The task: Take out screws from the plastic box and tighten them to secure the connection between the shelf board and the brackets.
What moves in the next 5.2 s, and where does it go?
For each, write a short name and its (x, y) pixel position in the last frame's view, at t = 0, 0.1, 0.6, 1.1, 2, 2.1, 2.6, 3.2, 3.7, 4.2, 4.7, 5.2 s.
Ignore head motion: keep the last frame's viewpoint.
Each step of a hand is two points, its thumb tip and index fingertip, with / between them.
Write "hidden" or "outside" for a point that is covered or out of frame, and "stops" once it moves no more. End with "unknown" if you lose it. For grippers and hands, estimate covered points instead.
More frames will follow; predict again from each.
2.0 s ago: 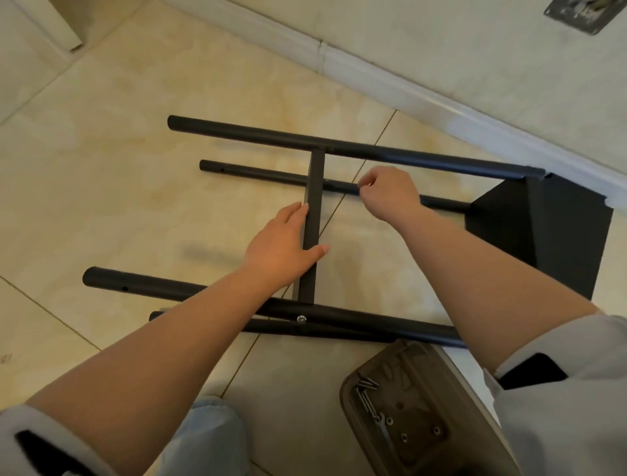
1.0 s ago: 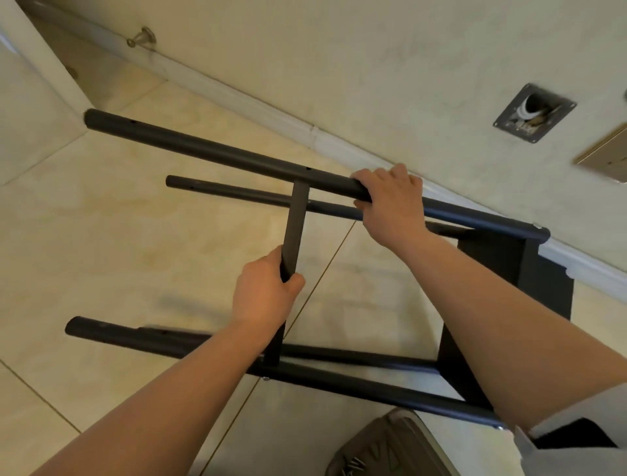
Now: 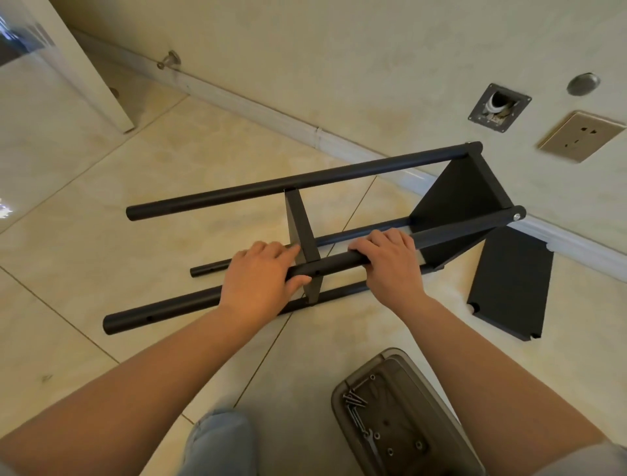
black metal shelf rack: (306, 245) (309, 250) (324, 272) (325, 269) (326, 267) (325, 266) (325, 266) (325, 268) (324, 267) stops
translucent brown plastic box: (404, 422) (404, 422) (404, 422) (401, 422) (411, 397) stops
silver screw: hidden hidden hidden hidden hidden hidden hidden (367, 310) (350, 296) (339, 299) (340, 296) (342, 294)
left hand: (310, 266)/(301, 234) (318, 275)/(311, 254) (340, 308)/(330, 258) (338, 296)/(333, 241) (331, 298)/(333, 242) (331, 297)/(333, 241) (335, 299)/(334, 242) (332, 306)/(333, 244) (331, 304)/(333, 243) (333, 302)/(333, 243) (333, 302)/(332, 242) (338, 303)/(332, 242)
right hand: (363, 258)/(346, 243) (369, 262)/(353, 249) (401, 296)/(409, 264) (406, 352)/(404, 353) (368, 359)/(365, 358) (364, 361)/(361, 359) (368, 364)/(364, 362) (360, 305)/(361, 303) (354, 300)/(356, 299) (332, 296)/(334, 283) (335, 294)/(339, 296) (333, 291)/(340, 298)

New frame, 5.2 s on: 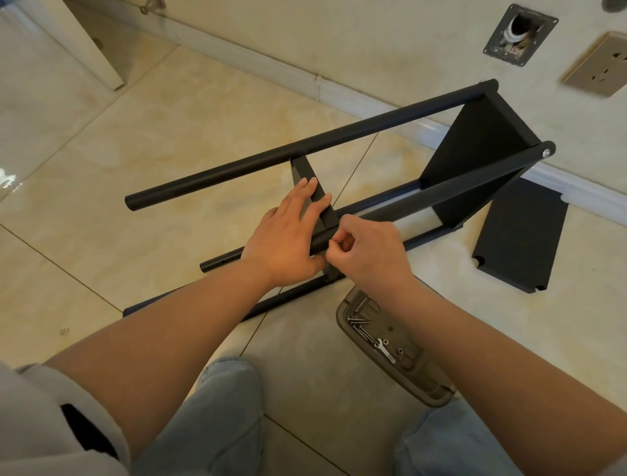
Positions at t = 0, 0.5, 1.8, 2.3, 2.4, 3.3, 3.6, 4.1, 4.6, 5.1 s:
black metal shelf rack: (317, 211) (318, 211) (317, 210) (317, 210) (318, 210) (335, 230) (333, 228) (336, 220) stops
left hand: (334, 251)/(328, 188) (330, 250)/(328, 189) (331, 248)/(328, 186) (331, 249)/(328, 186) (329, 249)/(327, 187) (358, 259)/(346, 208) (356, 254)/(345, 204) (358, 252)/(338, 190) (357, 253)/(338, 193) (354, 254)/(337, 194)
right hand: (328, 237)/(335, 244) (341, 242)/(340, 240) (330, 232)/(332, 228) (332, 232)/(333, 224) (331, 232)/(334, 220) (351, 250)/(368, 241) (386, 269)/(395, 284) (378, 302)/(377, 304) (374, 299)/(371, 301) (372, 318)/(362, 315)

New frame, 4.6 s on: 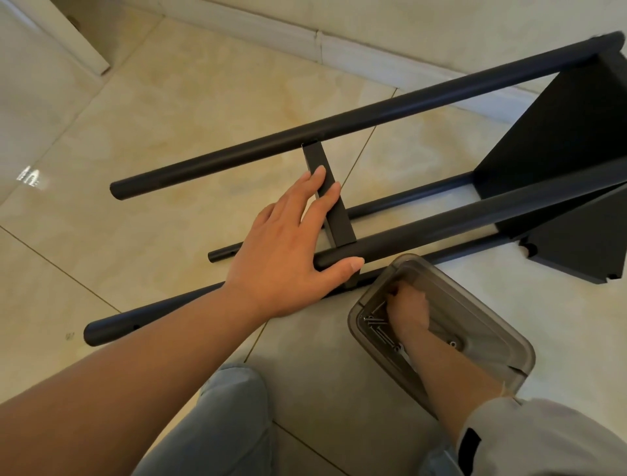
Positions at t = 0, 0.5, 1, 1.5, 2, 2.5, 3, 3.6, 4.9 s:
black metal shelf rack: (333, 209) (334, 210) (299, 211) (259, 221) (250, 222) stops
small metal nut: hidden hidden (322, 217) (279, 258) (254, 249) hidden hidden hidden hidden
left hand: (362, 255)/(336, 174) (358, 256)/(335, 175) (305, 256)/(299, 182) (244, 270)/(254, 199) (240, 269)/(247, 205) stops
right hand: (393, 293)/(389, 295) (390, 319)/(378, 315) (323, 210)/(312, 208) (275, 252)/(265, 257) (254, 251)/(243, 249) (241, 256)/(237, 264) (243, 259)/(236, 267) stops

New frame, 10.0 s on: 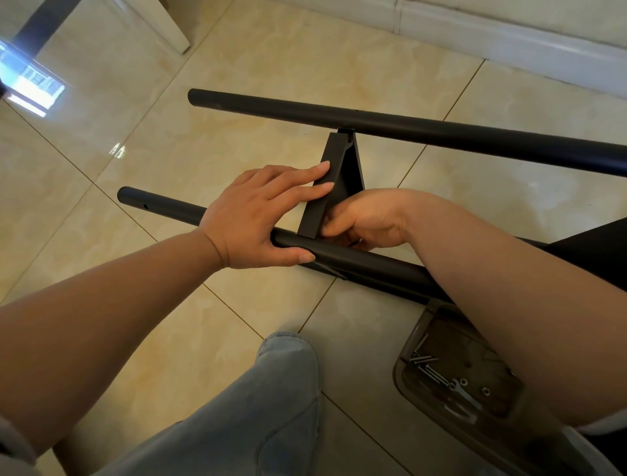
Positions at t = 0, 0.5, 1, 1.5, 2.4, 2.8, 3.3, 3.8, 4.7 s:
black metal shelf rack: (333, 199) (333, 199) (333, 199) (334, 200) (331, 209) (332, 208) (333, 204) (342, 159) (353, 159)
left hand: (318, 245)/(329, 179) (318, 245)/(328, 178) (319, 245)/(328, 178) (318, 245)/(330, 177) (323, 264)/(333, 189) (345, 286)/(337, 205) (357, 300)/(340, 220) (372, 266)/(357, 213) (376, 229)/(372, 193)
right hand: (318, 235)/(309, 237) (318, 235)/(309, 240) (317, 235)/(308, 238) (379, 126)/(381, 128) (386, 134)/(385, 131) (374, 133)/(369, 122) (375, 171)/(363, 143) (385, 203)/(371, 181) (404, 216)/(387, 195)

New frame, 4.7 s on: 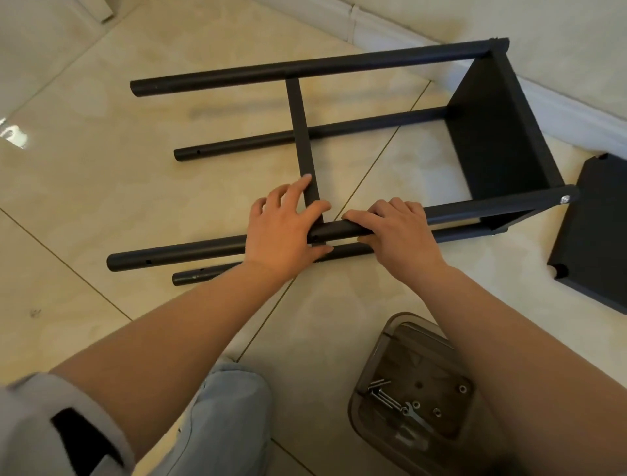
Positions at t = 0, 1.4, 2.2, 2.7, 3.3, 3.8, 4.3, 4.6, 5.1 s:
black metal shelf rack: (308, 162) (326, 181) (328, 185) stops
translucent brown plastic box: (431, 398) (441, 359) (482, 379) stops
silver screw: hidden hidden hidden (403, 343) (362, 274) (351, 271) (344, 276) hidden hidden
left hand: (331, 242)/(327, 201) (349, 265)/(340, 195) (350, 277)/(343, 202) (357, 272)/(343, 204) (356, 270)/(343, 206) (353, 272)/(344, 204) (351, 272)/(343, 205) (350, 272)/(349, 208) (356, 270)/(348, 208)
right hand: (362, 228)/(344, 204) (401, 262)/(399, 253) (379, 332)/(374, 320) (391, 342)/(396, 343) (371, 275)/(364, 275) (352, 276)/(356, 285) (345, 273)/(340, 275) (345, 271)/(343, 274) (343, 264)/(364, 247)

